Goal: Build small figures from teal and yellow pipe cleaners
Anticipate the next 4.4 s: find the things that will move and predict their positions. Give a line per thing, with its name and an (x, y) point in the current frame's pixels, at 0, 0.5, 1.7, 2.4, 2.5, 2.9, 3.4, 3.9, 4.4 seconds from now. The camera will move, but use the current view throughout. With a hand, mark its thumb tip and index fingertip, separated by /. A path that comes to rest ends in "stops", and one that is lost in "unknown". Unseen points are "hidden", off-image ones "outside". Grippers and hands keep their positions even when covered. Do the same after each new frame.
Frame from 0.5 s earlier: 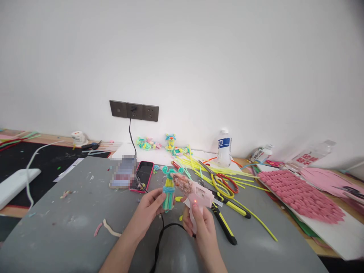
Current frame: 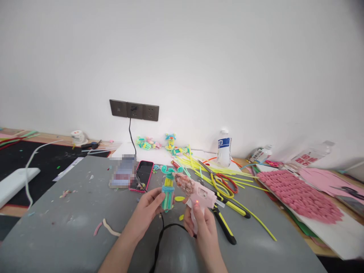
teal and yellow pipe cleaner figure: (168, 188) (168, 187) (170, 185) (161, 179) (161, 179) (163, 172) (170, 162) (169, 163) (169, 166)
pink hot glue gun: (197, 195) (198, 194) (99, 200) (83, 206) (88, 206) stops
short folded yellow pipe cleaner: (180, 199) (180, 199) (180, 199) (180, 199) (180, 199) (180, 199) (182, 193) (183, 157) (179, 157)
left hand: (166, 192)/(172, 189) (166, 192)/(171, 189) (168, 187)/(171, 188) (159, 182)/(163, 184) (159, 182)/(163, 183) (161, 176)/(166, 177) (168, 167)/(173, 170) stops
right hand: (196, 203)/(191, 225) (197, 204)/(193, 227) (102, 234)/(121, 180) (92, 214)/(91, 192) (88, 216)/(90, 197) (185, 186)/(179, 193) (183, 194)/(180, 197) (185, 154)/(185, 155) (182, 159)/(182, 160)

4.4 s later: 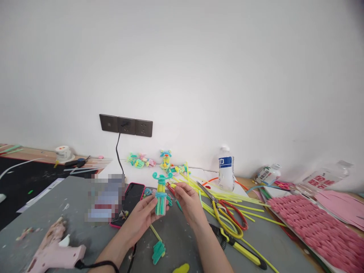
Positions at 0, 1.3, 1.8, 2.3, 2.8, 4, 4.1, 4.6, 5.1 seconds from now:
teal and yellow pipe cleaner figure: (161, 194) (157, 191) (159, 194) (165, 200) stops
short folded yellow pipe cleaner: (172, 186) (166, 194) (173, 192) stops
left hand: (160, 198)/(164, 197) (156, 197)/(161, 193) (157, 198)/(163, 194) (162, 203)/(167, 197) stops
right hand: (176, 186)/(177, 186) (167, 194)/(169, 195) (173, 189)/(174, 197) (174, 193)/(175, 199) stops

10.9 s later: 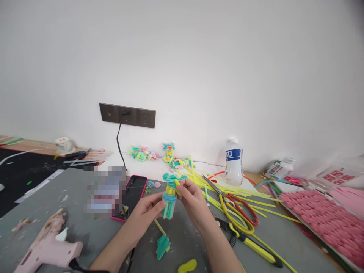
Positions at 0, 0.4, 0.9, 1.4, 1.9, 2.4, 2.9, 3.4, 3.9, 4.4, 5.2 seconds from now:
teal and yellow pipe cleaner figure: (170, 196) (170, 195) (170, 195) (169, 194) (162, 187) (163, 187) (165, 189) (165, 192) stops
short folded yellow pipe cleaner: (177, 184) (178, 183) (178, 183) (177, 181) (168, 177) (169, 177) (171, 179) (168, 180) hidden hidden hidden
short folded yellow pipe cleaner: (188, 266) (188, 266) (188, 266) (188, 266) (188, 266) (186, 269) (190, 239) (182, 175) (177, 192) (170, 198) (167, 198)
left hand: (166, 200)/(172, 191) (166, 200)/(172, 191) (166, 200)/(172, 191) (166, 199)/(172, 191) (163, 192)/(166, 186) (163, 195)/(166, 192) (164, 197)/(166, 194) (165, 198)/(164, 193) (171, 211)/(169, 195) (173, 217)/(169, 197) (171, 213)/(165, 197)
right hand: (177, 184)/(179, 192) (178, 183)/(180, 191) (179, 183)/(180, 192) (180, 181)/(181, 189) (187, 175)/(182, 184) outside/(186, 265) (192, 238)/(193, 243) (182, 175)/(183, 177) (178, 194)/(178, 202) (175, 202)/(172, 207) (172, 205)/(170, 208)

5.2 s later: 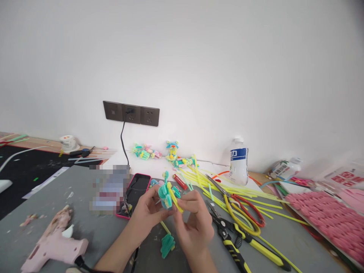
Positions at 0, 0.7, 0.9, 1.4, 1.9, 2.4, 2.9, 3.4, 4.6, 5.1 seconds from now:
teal and yellow pipe cleaner figure: (168, 193) (164, 186) stops
short folded yellow pipe cleaner: (173, 197) (176, 186) (174, 184) (175, 187) stops
left hand: (177, 212)/(170, 196) (170, 200)/(161, 192) (170, 199)/(158, 194) (168, 199)/(157, 195) (167, 198)/(155, 196) stops
right hand: (177, 204)/(176, 208) (176, 190)/(180, 182) (177, 185)/(174, 182) (175, 184)/(174, 185) (175, 184)/(174, 184) (174, 185)/(175, 186) stops

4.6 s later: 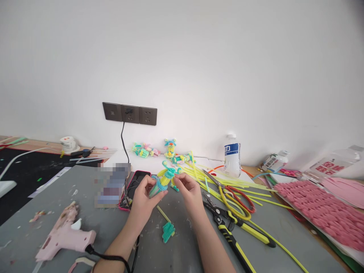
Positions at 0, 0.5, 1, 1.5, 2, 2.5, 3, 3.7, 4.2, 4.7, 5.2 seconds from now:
teal and yellow pipe cleaner figure: (164, 181) (164, 181) (164, 182) (163, 182) (160, 177) (168, 178) (163, 182) (166, 180) (171, 180) (167, 183) (168, 189)
left hand: (166, 190)/(155, 190) (165, 190)/(155, 189) (165, 190)/(155, 189) (166, 190)/(155, 190) (163, 185)/(156, 183) (160, 181)/(160, 179) (157, 179)/(157, 184) (158, 180)/(157, 177) (151, 177)/(160, 184) (164, 185)/(164, 180) (172, 193)/(172, 185)
right hand: (174, 178)/(174, 180) (174, 178)/(175, 181) (174, 179)/(174, 181) (174, 179)/(175, 180) (171, 180)/(168, 177) (169, 182)/(164, 178) (166, 185)/(165, 182) (168, 184)/(168, 178) (179, 183)/(174, 178) (174, 185)/(173, 181) (171, 197)/(170, 194)

